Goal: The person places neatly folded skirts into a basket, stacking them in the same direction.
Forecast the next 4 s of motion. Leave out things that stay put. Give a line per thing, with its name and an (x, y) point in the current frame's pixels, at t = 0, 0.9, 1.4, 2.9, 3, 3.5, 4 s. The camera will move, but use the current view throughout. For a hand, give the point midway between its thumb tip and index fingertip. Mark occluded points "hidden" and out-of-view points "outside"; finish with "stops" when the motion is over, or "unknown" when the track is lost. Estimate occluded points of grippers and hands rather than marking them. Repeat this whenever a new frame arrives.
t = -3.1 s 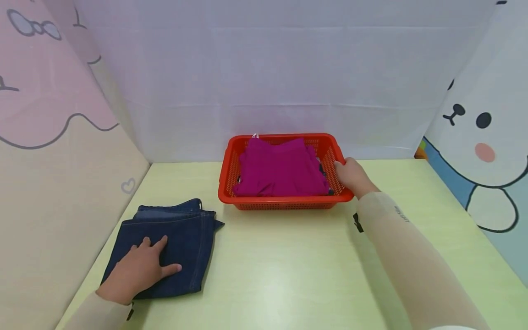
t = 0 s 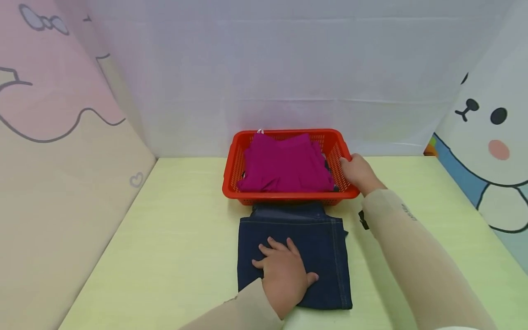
left hand: (302, 260) (271, 259) (241, 238) (254, 237) stops
right hand: (343, 162) (359, 173) (363, 209) (325, 237) (323, 238) (325, 239) (329, 239)

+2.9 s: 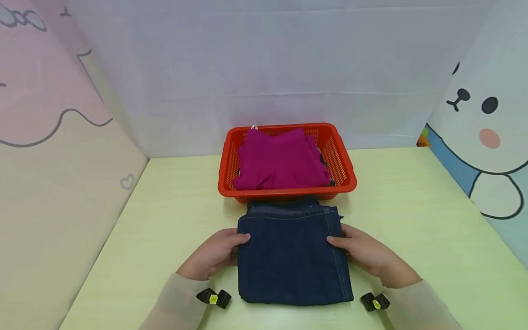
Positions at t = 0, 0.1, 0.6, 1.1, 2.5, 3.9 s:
folded dark blue denim skirt: (292, 253) (292, 253) (295, 253) (296, 254) (300, 221) (285, 157)
left hand: (252, 236) (254, 237) (256, 235) (255, 237) (249, 196) (243, 148)
right hand: (323, 233) (321, 234) (323, 235) (327, 235) (343, 198) (321, 148)

